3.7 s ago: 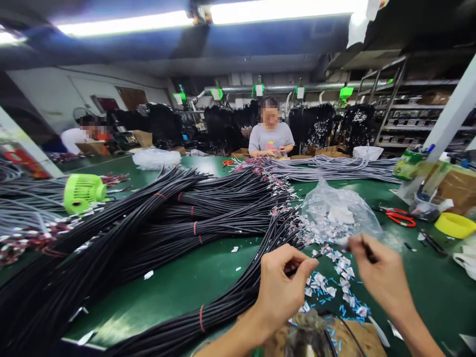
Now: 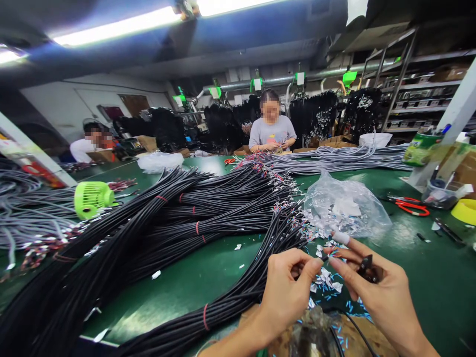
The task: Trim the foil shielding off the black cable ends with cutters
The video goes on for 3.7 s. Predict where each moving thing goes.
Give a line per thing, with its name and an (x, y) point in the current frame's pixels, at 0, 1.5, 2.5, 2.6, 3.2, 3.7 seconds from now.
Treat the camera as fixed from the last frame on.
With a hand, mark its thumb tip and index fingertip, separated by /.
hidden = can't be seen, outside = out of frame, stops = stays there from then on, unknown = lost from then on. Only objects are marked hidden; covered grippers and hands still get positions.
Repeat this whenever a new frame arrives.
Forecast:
small dark cutters: (367, 269) (360, 286) (338, 256) (330, 261) (322, 264) (318, 266)
black cable bundle with red band: (207, 317) (207, 317) (221, 286) (214, 291) (200, 307) (183, 299)
left hand: (320, 257)/(321, 277) (317, 263)/(319, 279) (264, 270)/(265, 225) (256, 270)/(258, 224) (229, 299)/(234, 269) (183, 306)/(192, 284)
right hand: (333, 258)/(333, 240) (337, 265)/(337, 247) (340, 258)/(323, 252) (334, 263)/(316, 257) (316, 263)/(306, 268) (314, 267)/(304, 274)

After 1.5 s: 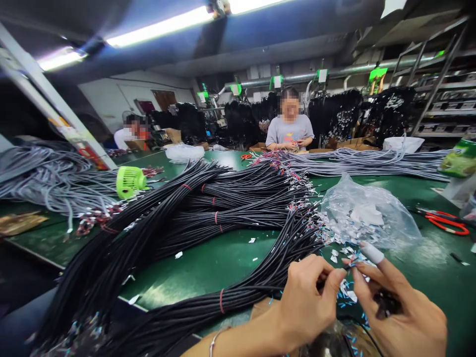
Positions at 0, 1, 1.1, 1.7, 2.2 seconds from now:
small dark cutters: (385, 300) (358, 264) (349, 268) (339, 270) (335, 272)
black cable bundle with red band: (222, 301) (240, 277) (234, 281) (222, 295) (206, 284)
left hand: (337, 269)/(337, 285) (280, 267)/(282, 223) (273, 266)/(276, 222) (249, 289)/(253, 262) (210, 288)/(216, 270)
right hand: (359, 274)/(361, 255) (360, 267)/(341, 258) (353, 271)/(333, 262) (333, 269)/(322, 271) (331, 272)/(320, 277)

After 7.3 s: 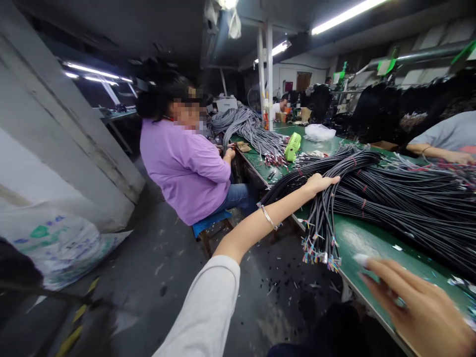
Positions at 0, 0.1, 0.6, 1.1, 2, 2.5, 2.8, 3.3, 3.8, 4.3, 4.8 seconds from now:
black cable bundle with red band: (338, 174) (342, 178) (367, 203) (368, 193) stops
single black cable: hidden hidden (472, 298) outside outside outside outside outside outside outside outside
right hand: (365, 278)/(349, 264) (357, 278)/(340, 265) outside outside outside outside outside outside outside outside outside

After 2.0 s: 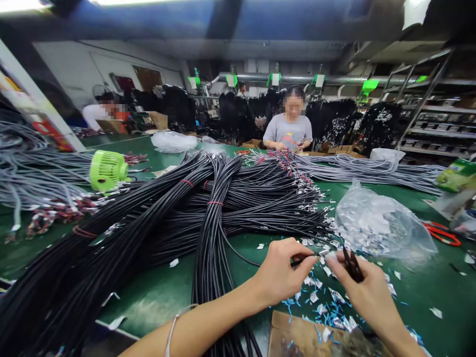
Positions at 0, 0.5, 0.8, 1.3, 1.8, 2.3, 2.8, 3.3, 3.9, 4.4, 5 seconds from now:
small dark cutters: (352, 266) (353, 277) (344, 286) (330, 263) (341, 268) (340, 270) (352, 277) (351, 293) (353, 284) (348, 282) (344, 278)
single black cable: (301, 260) (311, 260) (313, 263) (309, 256) (311, 254) (310, 257) (311, 266) (314, 272) (319, 276) (312, 271) (309, 270)
left hand: (314, 258)/(316, 261) (314, 263)/(318, 261) (309, 259)/(315, 270) (314, 248)/(307, 270) (317, 248)/(311, 266) (317, 251)/(309, 270) (320, 272)/(321, 273) (318, 278)/(320, 292) (316, 280)/(316, 286) (317, 273)/(316, 291) (313, 268)/(314, 284)
right hand: (326, 255)/(330, 267) (329, 266)/(327, 269) (326, 277)/(322, 277) (328, 266)/(329, 254) (330, 264)/(325, 257) (327, 266)/(322, 262) (331, 275)/(335, 282) (347, 290)/(331, 277) (332, 276)/(331, 284) (333, 273)/(328, 276) (325, 267)/(326, 277)

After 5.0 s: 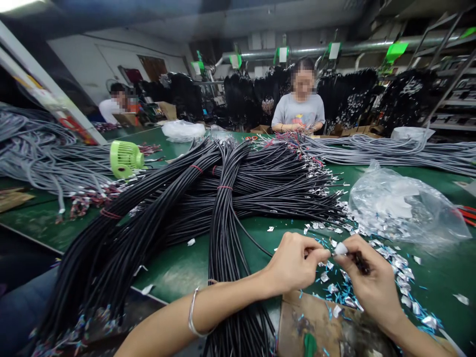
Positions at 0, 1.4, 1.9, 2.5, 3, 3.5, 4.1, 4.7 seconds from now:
small dark cutters: (361, 263) hidden hidden (382, 282) (378, 319) (438, 254) (371, 271) (370, 263)
single black cable: (321, 253) (329, 265) (328, 269) (333, 262) (330, 261) (321, 259) (333, 257) (329, 262)
left hand: (325, 251)/(326, 266) (331, 265)/(319, 280) (331, 263)/(318, 282) (333, 263)/(330, 262) (330, 253)/(326, 279) (333, 263)/(337, 282) (332, 261)/(343, 245) (333, 268)/(352, 268)
right hand: (339, 251)/(340, 260) (375, 291)/(346, 278) (370, 289)/(351, 283) (346, 272)/(347, 266) (368, 290)/(346, 282) (386, 239)/(388, 251) (349, 258)/(344, 262) (346, 260)/(337, 262)

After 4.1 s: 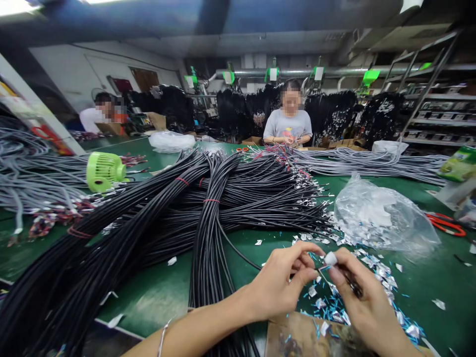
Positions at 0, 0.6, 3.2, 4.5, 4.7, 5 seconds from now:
small dark cutters: (351, 281) (350, 273) (329, 280) (344, 259) (335, 264) (333, 266)
single black cable: (316, 269) (313, 274) (299, 281) (294, 239) (294, 242) (296, 244)
left hand: (316, 273)/(325, 256) (316, 281)/(334, 279) (345, 221)/(334, 205) (317, 251)/(310, 242) stops
right hand: (331, 269)/(327, 273) (327, 271)/(320, 274) (324, 282)/(322, 286) (332, 264)/(338, 248) (330, 270)/(333, 254) (328, 272)/(331, 255)

